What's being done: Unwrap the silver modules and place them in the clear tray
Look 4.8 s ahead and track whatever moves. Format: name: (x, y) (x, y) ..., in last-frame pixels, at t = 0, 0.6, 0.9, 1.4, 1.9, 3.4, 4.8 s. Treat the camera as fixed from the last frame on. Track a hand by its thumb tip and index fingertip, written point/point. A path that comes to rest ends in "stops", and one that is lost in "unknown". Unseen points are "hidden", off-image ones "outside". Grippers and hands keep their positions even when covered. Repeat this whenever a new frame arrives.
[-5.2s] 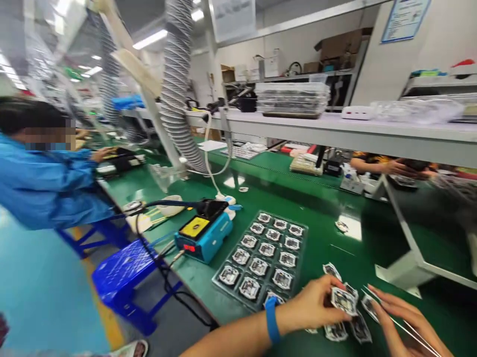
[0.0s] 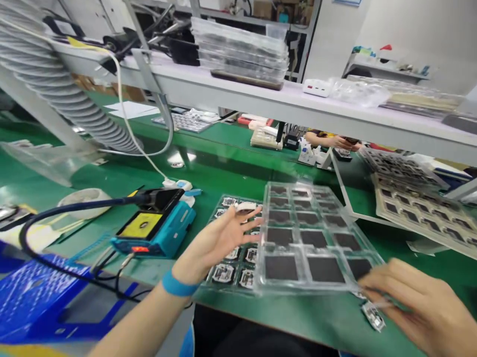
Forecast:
clear plastic tray with black pads: (313, 238) (267, 199) (257, 226) (232, 242) stops
metal tweezers: hidden (341, 194) (305, 213) (263, 242) (267, 247) (289, 208) (304, 239)
silver module: (245, 207) (231, 191) (220, 200) (198, 252) (219, 212) (228, 200) (228, 200)
silver module: hidden hidden hidden hidden hidden (245, 207) (224, 214)
silver module: hidden hidden hidden (292, 234) (292, 234) (286, 215) (220, 227)
left hand: (240, 203)/(251, 212) (235, 189)/(239, 189) (224, 202)/(227, 200) (201, 255)/(200, 245) (221, 218)/(220, 209) (251, 216)/(251, 215) (282, 287)/(279, 259)

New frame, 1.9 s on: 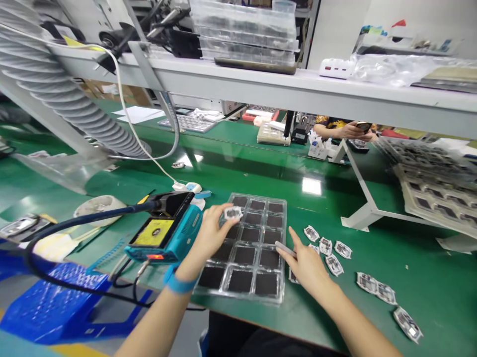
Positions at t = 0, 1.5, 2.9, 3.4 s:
metal tweezers: (285, 248) (305, 206) (323, 238) (324, 230)
silver module: (233, 213) (240, 200) stops
silver module: hidden (259, 206) (237, 214) (237, 214)
silver module: (311, 234) (303, 214) (234, 228) hidden
silver module: hidden (298, 276) (303, 273) (235, 245)
left hand: (235, 219)/(234, 209) (266, 216)/(266, 215) (304, 290)/(298, 260) (242, 254)/(246, 243)
right hand: (283, 249)/(290, 230) (300, 218)/(303, 217) (328, 254)/(320, 236) (319, 241)/(330, 243)

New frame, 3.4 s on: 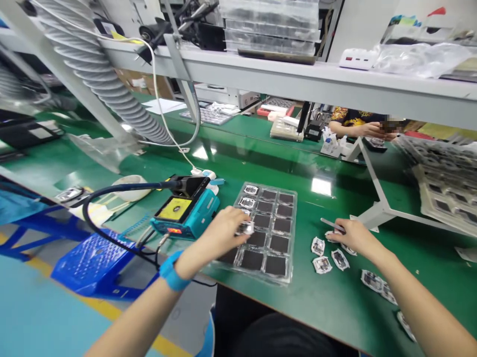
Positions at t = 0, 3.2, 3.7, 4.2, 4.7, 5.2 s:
metal tweezers: (332, 224) hidden hidden (398, 252) (369, 240) (334, 226)
silver module: (245, 228) hidden hidden hidden (232, 233) (232, 233)
silver module: (339, 233) hidden hidden hidden (224, 252) (224, 252)
silver module: (340, 259) (340, 259) (340, 259) (340, 259) (344, 261) (288, 225)
silver module: hidden hidden hidden (378, 248) (357, 245) (329, 230)

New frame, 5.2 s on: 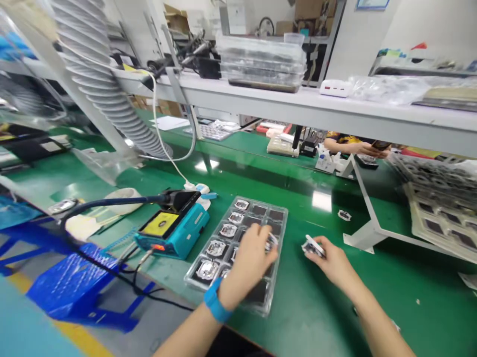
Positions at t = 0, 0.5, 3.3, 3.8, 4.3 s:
metal tweezers: (315, 244) (247, 222) hidden hidden (378, 307)
left hand: (271, 248)/(272, 237) (249, 244)/(238, 236) (250, 237)/(253, 226) (254, 243)/(250, 226) (253, 237)/(252, 223)
right hand: (306, 252)/(307, 248) (246, 225)/(247, 225) unknown

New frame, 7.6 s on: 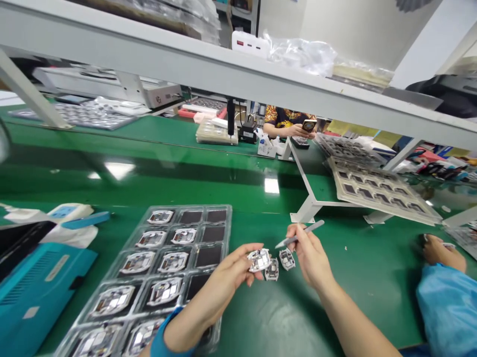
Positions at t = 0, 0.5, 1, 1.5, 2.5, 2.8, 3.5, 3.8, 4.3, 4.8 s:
metal tweezers: (300, 234) (292, 259) (294, 254) (277, 267) (295, 248) hidden hidden hidden (258, 243) (296, 242)
silver module: (259, 260) (258, 263) (259, 269) (255, 266) (262, 266) (287, 316) (270, 349) (285, 343) (267, 277) (256, 270)
left hand: (258, 258)/(263, 247) (264, 266)/(267, 252) (268, 267)/(268, 258) (272, 269)/(270, 259) (258, 258)/(264, 256) (273, 319)/(284, 308) outside/(263, 347) outside/(287, 338) (265, 279)/(274, 272) (263, 261)/(264, 257)
right hand: (297, 226)/(286, 238) (266, 265)/(269, 266) (271, 259)/(274, 259) (263, 268)/(266, 271) (279, 248)/(283, 246) (242, 258)/(241, 249) (169, 306)/(176, 276) (168, 322)/(177, 282) (256, 255)/(255, 243) (288, 242)/(289, 246)

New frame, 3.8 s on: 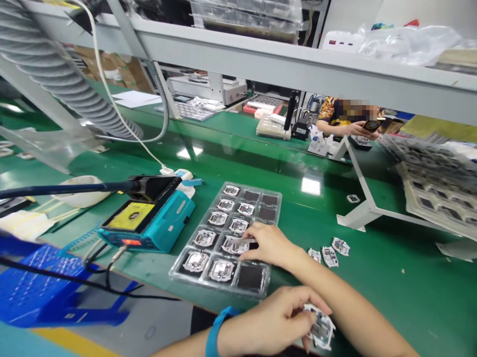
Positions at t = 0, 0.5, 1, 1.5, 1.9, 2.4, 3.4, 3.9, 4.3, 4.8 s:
metal tweezers: hidden (303, 231) (352, 238) (349, 249) (350, 253) (344, 244) (347, 247) (350, 254) (339, 249) (340, 247)
silver module: (319, 326) (316, 262) (309, 250) (311, 249) (312, 247) (311, 248) (309, 248) (312, 246) (313, 249) (311, 250)
left hand: (312, 322)/(333, 316) (317, 260)/(324, 257) (315, 245)/(314, 243) (315, 247)/(313, 245) (322, 247)/(315, 243) (317, 250)/(315, 244) (317, 250)/(314, 242) (315, 244)/(306, 241) (316, 239)/(314, 243) (310, 242)/(313, 243)
right hand: (237, 264)/(242, 239) (301, 241)/(300, 230) (344, 235)/(342, 240) (325, 247)/(328, 247) (324, 250)/(329, 253) (324, 247)/(328, 246) (327, 245)/(331, 249) (324, 248)/(331, 254) (320, 247)/(323, 248) (323, 245)/(324, 246)

